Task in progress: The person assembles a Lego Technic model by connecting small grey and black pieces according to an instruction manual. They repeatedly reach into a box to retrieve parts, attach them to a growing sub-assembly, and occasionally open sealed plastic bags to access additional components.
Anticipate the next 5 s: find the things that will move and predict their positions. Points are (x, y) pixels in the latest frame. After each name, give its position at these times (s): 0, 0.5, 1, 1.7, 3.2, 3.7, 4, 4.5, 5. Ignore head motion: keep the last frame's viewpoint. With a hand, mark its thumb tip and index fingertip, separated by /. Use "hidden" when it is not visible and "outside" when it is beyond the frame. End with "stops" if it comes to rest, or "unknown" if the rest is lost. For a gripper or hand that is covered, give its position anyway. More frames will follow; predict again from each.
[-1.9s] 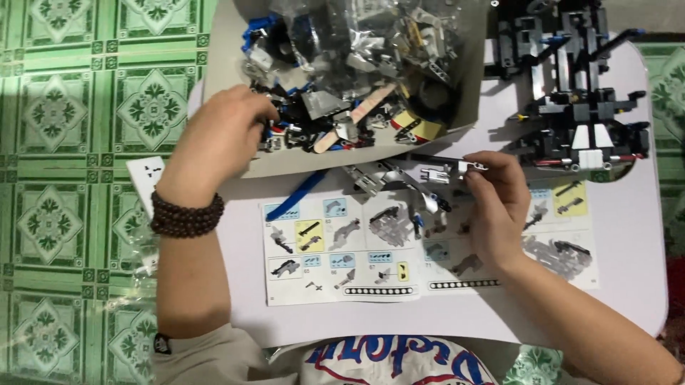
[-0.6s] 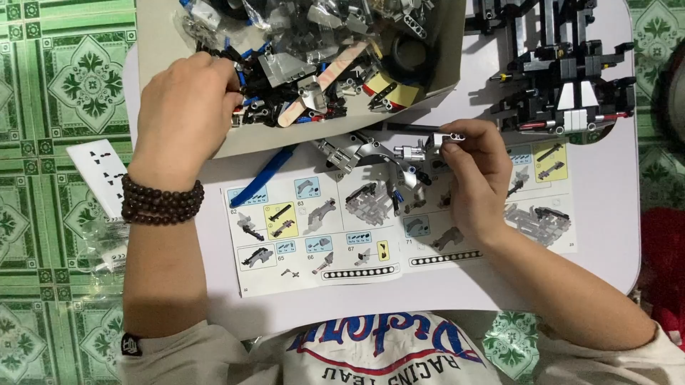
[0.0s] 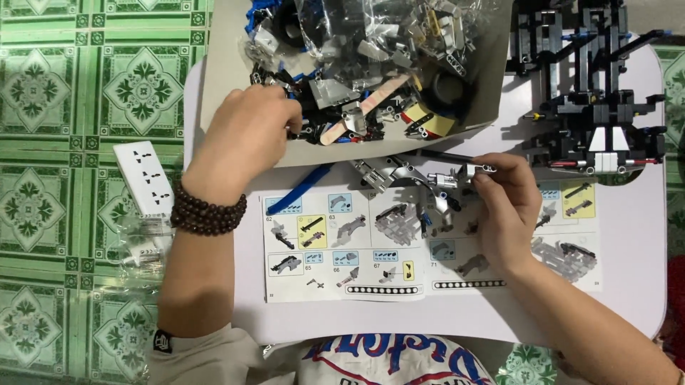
left hand: (279, 127)/(291, 127) (267, 117)/(276, 130) (281, 116)/(304, 134) (275, 122)/(303, 133) (287, 118)/(303, 115) (253, 106)/(281, 75) (241, 102)/(274, 78) (246, 120)/(257, 139) (243, 108)/(253, 99)

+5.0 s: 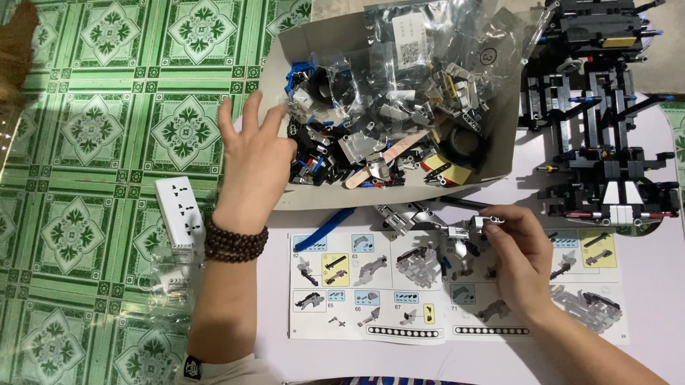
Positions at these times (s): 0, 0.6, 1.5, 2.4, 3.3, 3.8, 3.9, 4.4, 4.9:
small silver-grey Lego sub-assembly: (474, 227) (474, 228) (472, 225) (486, 218) (482, 221) stops
left hand: (279, 157)/(288, 149) (281, 170)/(295, 168) (295, 169)/(291, 160) (434, 278)/(452, 282) (320, 186)/(352, 168) (286, 157)/(317, 157) (281, 151)/(319, 143) (331, 161)/(330, 161) (283, 142)/(300, 144)
right hand: (490, 224)/(485, 211) (491, 223)/(486, 210) (491, 222)/(485, 211) (509, 221)/(504, 209) (503, 223)/(504, 209) stops

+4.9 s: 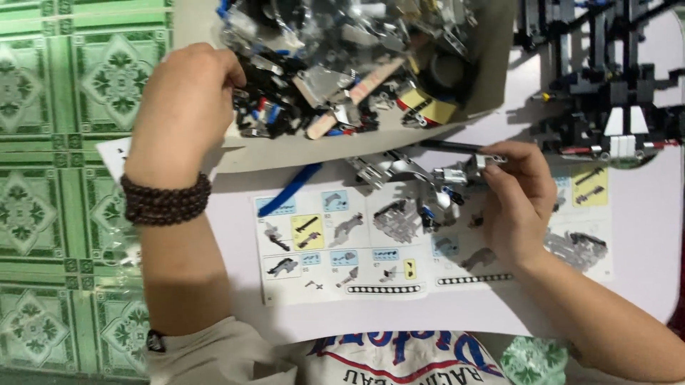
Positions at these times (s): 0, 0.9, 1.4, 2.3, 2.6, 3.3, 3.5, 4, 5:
left hand: (223, 84)/(247, 85) (218, 83)/(241, 63) (226, 90)/(266, 68) (205, 78)/(240, 10) (245, 105)/(305, 81) (236, 96)/(266, 98) (241, 111)/(292, 115) (255, 89)/(307, 46) (272, 87)/(295, 97)

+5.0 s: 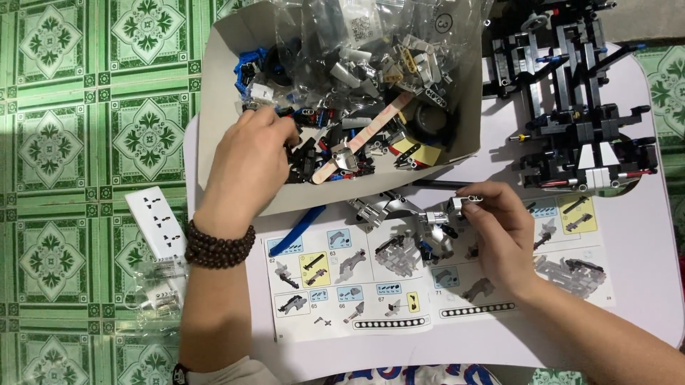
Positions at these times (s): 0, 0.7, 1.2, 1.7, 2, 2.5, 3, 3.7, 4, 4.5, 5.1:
small silver-grey Lego sub-assembly: (451, 209) (455, 216) (451, 222) (449, 220) (446, 219) (445, 218) (445, 220) (446, 223) stops
pink patterned nail file: (362, 137) (354, 129) (346, 130) (349, 129) (349, 137) (327, 152) (328, 175) stops
clear plastic bag of dark grey and black parts: (316, 66) (316, 66) (316, 66) (316, 66) (316, 66) (316, 66) (316, 66) (358, 22) (350, 55) stops
black rubber Lego tire: (284, 64) (284, 64) (284, 64) (284, 64) (284, 64) (284, 64) (284, 64) (279, 79) (277, 85) (273, 96) (269, 97)
left hand: (278, 145)/(298, 151) (302, 154)/(321, 155) (275, 151)/(296, 158) (285, 148)/(315, 134) (322, 151)/(336, 119) (287, 166)/(309, 138) (313, 126)/(327, 68) outside outside (271, 136)/(266, 122) (267, 115)/(262, 99)
right hand: (469, 202)/(462, 187) (475, 212)/(467, 200) (471, 219)/(467, 208) (470, 215)/(463, 206) (470, 214)/(460, 205) (469, 212)/(458, 205) (467, 213)/(456, 205) (469, 217)/(458, 206) stops

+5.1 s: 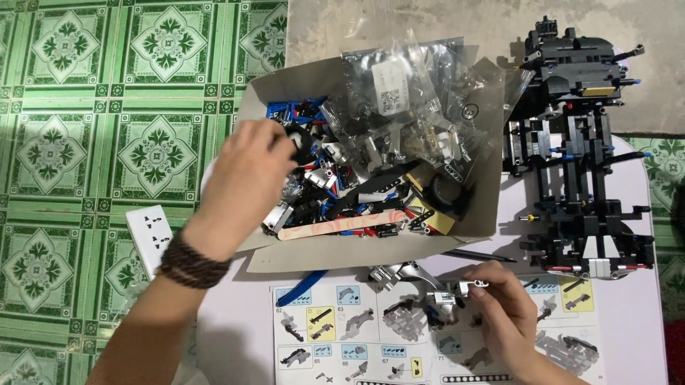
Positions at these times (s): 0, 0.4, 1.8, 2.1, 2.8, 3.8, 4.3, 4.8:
small silver-grey Lego sub-assembly: (456, 292) (457, 292) (463, 333) (480, 358) hidden hidden hidden hidden
clear plastic bag of dark grey and black parts: (381, 123) (381, 123) (347, 270) (388, 314) (436, 328) (419, 320) (423, 326) (425, 327)
black rubber Lego tire: (295, 144) (265, 117) hidden hidden (321, 165) stops
left hand: (296, 169)/(292, 152) (264, 141)/(260, 126) (315, 330)/(308, 319) outside/(363, 383) (425, 382)/(448, 355) outside/(445, 384) outside/(448, 352) (433, 377)/(454, 337)
right hand: (479, 289)/(470, 279) (478, 289)/(471, 278) (481, 336)/(471, 314) (495, 366)/(490, 328) (482, 347)/(467, 334) (473, 332)/(459, 320) (476, 361)/(462, 330) (471, 368)/(477, 363)

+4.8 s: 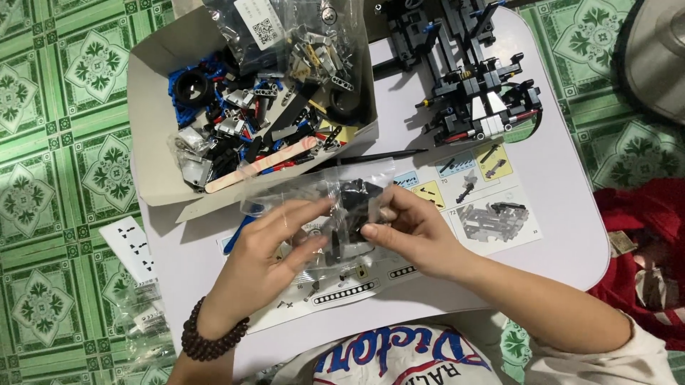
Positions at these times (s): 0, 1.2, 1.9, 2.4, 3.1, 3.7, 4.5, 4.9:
clear plastic bag of dark grey and black parts: (332, 216) (326, 224) (352, 167) (284, 153) (197, 134) stops
small black Lego connector: hidden (310, 219) (307, 192) (313, 216) (318, 238) (314, 238) (308, 235) (304, 226)
left hand: (325, 243)/(332, 201) (314, 234)/(313, 204) (300, 195)/(296, 189) unknown
right hand: (367, 231)/(374, 227) (360, 240)/(340, 227) (376, 223)/(367, 174) (406, 179)/(398, 176) (377, 222)/(372, 193) (380, 229)/(367, 189) (389, 220)/(391, 197) (393, 219)/(389, 196)

